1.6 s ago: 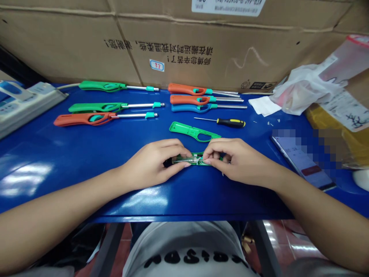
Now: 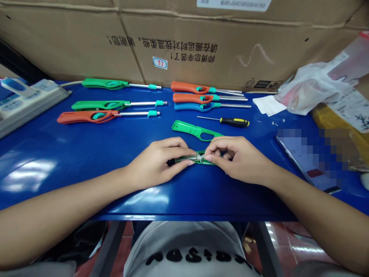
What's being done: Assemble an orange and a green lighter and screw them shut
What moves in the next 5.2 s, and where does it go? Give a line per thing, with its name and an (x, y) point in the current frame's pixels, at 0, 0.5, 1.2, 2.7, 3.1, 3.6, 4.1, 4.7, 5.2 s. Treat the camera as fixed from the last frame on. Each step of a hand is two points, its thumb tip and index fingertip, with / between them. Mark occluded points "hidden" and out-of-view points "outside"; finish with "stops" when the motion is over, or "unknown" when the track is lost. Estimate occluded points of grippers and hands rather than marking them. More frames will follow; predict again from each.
left hand: (192, 162)/(200, 157) (192, 161)/(200, 155) (191, 161)/(200, 155) (187, 156)/(196, 147) (186, 154)/(197, 147) (184, 152)/(194, 149) (190, 159)/(204, 152) (189, 160)/(200, 158) (189, 162)/(198, 159)
right hand: (207, 157)/(207, 163) (205, 156)/(206, 161) (206, 156)/(207, 161) (202, 156)/(198, 154) (202, 156)/(198, 151) (222, 145)/(221, 149) (216, 156)/(222, 159) (210, 155)/(211, 158) (212, 153)/(211, 157)

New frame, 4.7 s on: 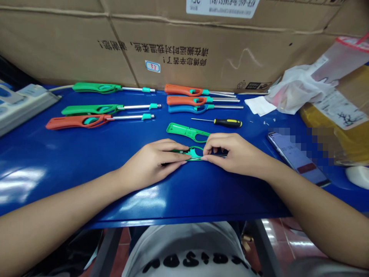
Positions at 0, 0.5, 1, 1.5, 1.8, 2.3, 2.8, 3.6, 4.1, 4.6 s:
left hand: (184, 162)/(195, 159) (184, 164)/(194, 161) (182, 165)/(195, 161) (181, 165)/(194, 162) (181, 166)/(194, 162) (181, 165)/(195, 163) (180, 166)/(194, 163) (185, 166)/(191, 163) (180, 156)/(184, 156) (182, 156)/(183, 156)
right hand: (205, 156)/(207, 159) (207, 153)/(206, 158) (208, 156)/(203, 160) (209, 158)/(205, 160) (206, 157)/(202, 160) (204, 159)/(201, 163) (206, 159)/(202, 164) (206, 159)/(202, 166) (206, 160)/(205, 167) (213, 156)/(212, 159)

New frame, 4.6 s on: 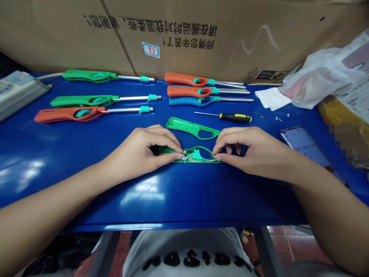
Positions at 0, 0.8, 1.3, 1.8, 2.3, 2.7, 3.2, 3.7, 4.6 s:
green lighter body with metal nozzle: (191, 157) (192, 158) (192, 158) (192, 158) (190, 160) (189, 161) (189, 162) (188, 164) (190, 159)
green lighter casing half: (193, 128) (194, 129) (192, 129) (194, 146) (190, 153) (189, 155) (189, 156) (188, 158) (190, 154)
left hand: (183, 156)/(185, 155) (175, 136)/(178, 129) (173, 131)/(176, 120) (179, 157)/(183, 142) (173, 163)/(178, 150) (172, 164)/(177, 153) (172, 164)/(177, 155) (173, 167)/(177, 156) (176, 161)/(181, 152)
right hand: (218, 155)/(217, 159) (219, 140)/(213, 138) (216, 132)/(215, 133) (206, 155)/(200, 137) (200, 162)/(197, 150) (199, 162)/(195, 151) (199, 164)/(194, 152) (200, 166)/(195, 154) (201, 164)/(197, 156)

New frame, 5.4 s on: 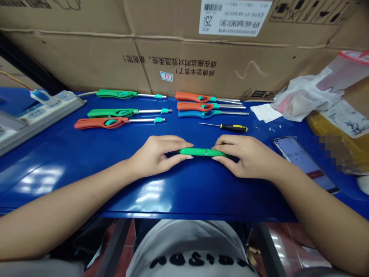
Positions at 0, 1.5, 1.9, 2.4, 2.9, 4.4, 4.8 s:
green lighter body with metal nozzle: (203, 154) (201, 152) (200, 152) (203, 154) (194, 145) (197, 147) (201, 153)
green lighter casing half: (202, 151) (200, 149) (199, 149) (203, 152) (193, 142) (197, 149) (199, 154)
left hand: (191, 160)/(196, 150) (195, 157)/(202, 148) (196, 154)/(201, 146) (194, 159)/(205, 151) (185, 142)/(187, 135) (192, 150)/(196, 139) (197, 159)/(197, 145)
right hand: (217, 157)/(210, 155) (209, 159)/(199, 143) (210, 156)/(201, 150) (209, 158)/(201, 152) (215, 150)/(210, 146) (207, 163)/(205, 148) (207, 163)/(204, 159)

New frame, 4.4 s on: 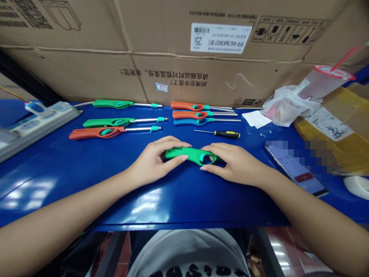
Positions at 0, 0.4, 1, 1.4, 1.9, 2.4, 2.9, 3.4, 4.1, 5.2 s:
green lighter body with metal nozzle: (192, 155) (196, 161) (196, 160) (197, 162) (197, 161) (196, 162) (197, 162) (202, 160) (204, 160) (208, 169)
green lighter casing half: (192, 157) (195, 161) (195, 162) (196, 164) (196, 162) (195, 162) (196, 161) (200, 159) (202, 159) (207, 167)
black and yellow screwdriver: (224, 134) (224, 134) (224, 134) (224, 134) (224, 134) (224, 134) (224, 135) (261, 106) (273, 104) (221, 129)
left hand: (187, 158)/(191, 147) (192, 167)/(192, 152) (191, 164)/(195, 156) (191, 168)/(204, 161) (191, 166)/(199, 158) (189, 160)/(195, 156) (182, 170)/(189, 157) (188, 168)/(190, 155) (189, 166)/(191, 153) (189, 161)/(190, 147)
right hand: (202, 170)/(200, 155) (203, 170)/(200, 166) (201, 165)/(199, 162) (202, 166)/(198, 164) (202, 165)/(197, 161) (204, 152)/(204, 154) (229, 138)/(224, 132) (268, 94)/(266, 102) (263, 107)/(267, 105) (228, 113)/(227, 119)

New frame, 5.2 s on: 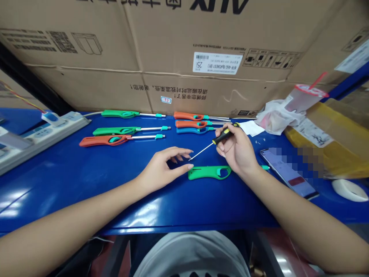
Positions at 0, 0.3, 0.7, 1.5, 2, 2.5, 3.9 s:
black and yellow screwdriver: (221, 137) (223, 138) (223, 138) (223, 136) (222, 136) (222, 134) (210, 154)
left hand: (193, 166)/(194, 153) (193, 166)/(194, 158) (192, 164)/(194, 163) (190, 163)/(192, 162) (193, 166)/(194, 166) (196, 177)/(198, 161) (197, 185)/(198, 173)
right hand: (227, 124)/(225, 129) (230, 124)/(228, 128) (230, 124)/(229, 129) (229, 124)/(228, 128) (219, 135)/(222, 128) (216, 136)/(215, 125) (202, 166)/(199, 144)

